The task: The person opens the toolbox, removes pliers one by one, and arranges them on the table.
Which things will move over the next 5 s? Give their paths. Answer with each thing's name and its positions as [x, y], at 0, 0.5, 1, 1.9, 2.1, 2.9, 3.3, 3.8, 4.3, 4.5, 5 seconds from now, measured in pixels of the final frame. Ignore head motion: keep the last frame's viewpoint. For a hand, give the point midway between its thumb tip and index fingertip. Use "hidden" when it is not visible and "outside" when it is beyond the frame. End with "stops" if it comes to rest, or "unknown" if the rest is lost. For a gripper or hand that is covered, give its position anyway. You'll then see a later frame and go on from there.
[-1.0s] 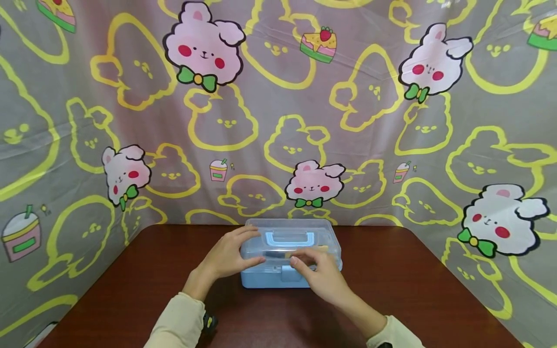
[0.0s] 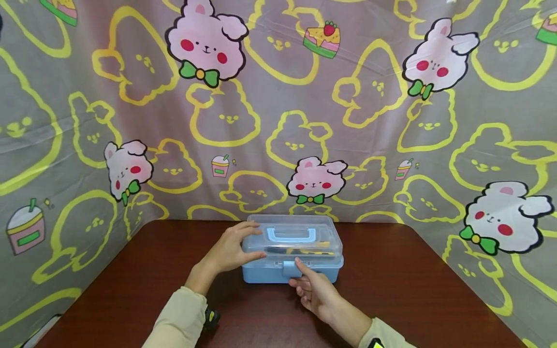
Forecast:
left hand: [264, 245] [265, 246] [265, 245] [263, 239] [253, 241] [250, 255] [250, 256] [247, 252] [247, 245] [246, 242] [243, 231]
right hand: [294, 268] [300, 269] [292, 276] [309, 283] [324, 274] [333, 259] [335, 259] [337, 254] [338, 245] [337, 241] [338, 233]

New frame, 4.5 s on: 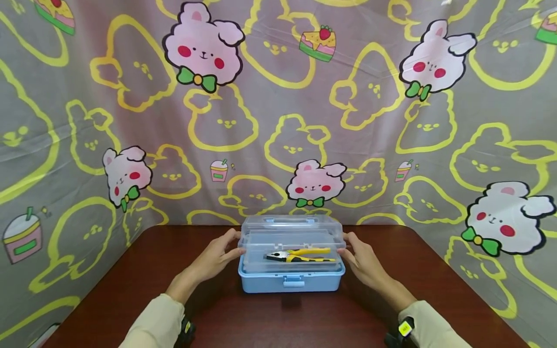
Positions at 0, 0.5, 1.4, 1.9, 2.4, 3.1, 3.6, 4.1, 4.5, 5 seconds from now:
left hand: [245, 246] [242, 235] [243, 205] [246, 211] [247, 216] [250, 227] [251, 230] [240, 226] [238, 228] [246, 251]
right hand: [337, 244] [337, 236] [333, 204] [327, 205] [322, 213] [320, 227] [320, 228] [326, 220] [329, 212] [324, 203]

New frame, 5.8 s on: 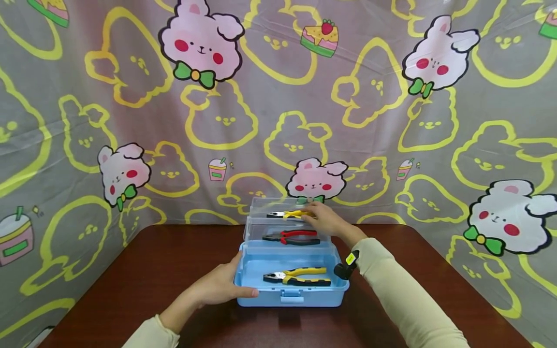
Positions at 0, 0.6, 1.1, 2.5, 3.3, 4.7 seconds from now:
yellow and black handled pliers: [293, 215] [294, 216] [295, 215] [323, 212] [360, 216] [388, 242]
right hand: [301, 215] [301, 220] [301, 219] [330, 216] [368, 220] [396, 249]

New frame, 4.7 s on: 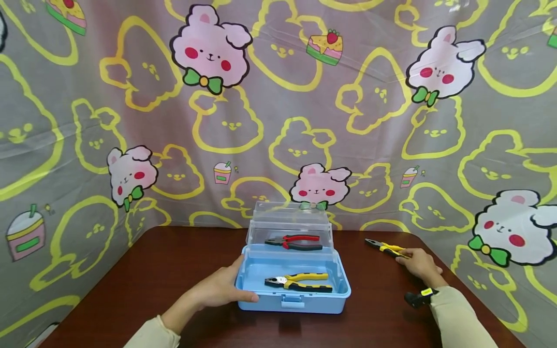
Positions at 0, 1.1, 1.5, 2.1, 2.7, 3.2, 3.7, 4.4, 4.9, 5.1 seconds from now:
right hand: [399, 257] [378, 242] [368, 237] [354, 234] [344, 234] [339, 234] [329, 235] [318, 238] [304, 241] [301, 243]

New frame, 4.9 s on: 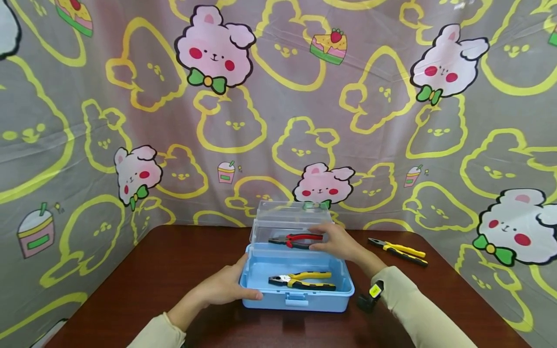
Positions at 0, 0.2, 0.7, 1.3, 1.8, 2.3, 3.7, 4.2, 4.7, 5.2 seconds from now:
red and black handled pliers: [298, 242] [297, 242] [297, 241] [298, 241] [302, 237] [308, 234] [334, 235] [340, 236] [349, 238] [354, 239]
right hand: [308, 240] [305, 242] [304, 241] [305, 240] [309, 237] [316, 233] [341, 234] [347, 236] [355, 237] [362, 240]

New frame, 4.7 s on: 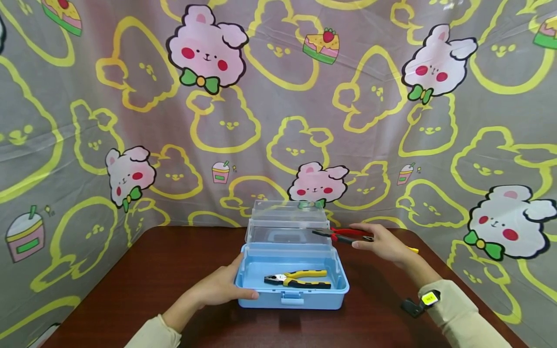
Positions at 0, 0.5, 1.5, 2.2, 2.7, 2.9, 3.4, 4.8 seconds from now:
red and black handled pliers: [343, 236] [348, 237] [365, 242] [376, 249] [384, 253] [386, 254] [389, 259] [390, 261]
right hand: [350, 236] [356, 238] [373, 243] [383, 250] [391, 256] [393, 257] [397, 261] [403, 254]

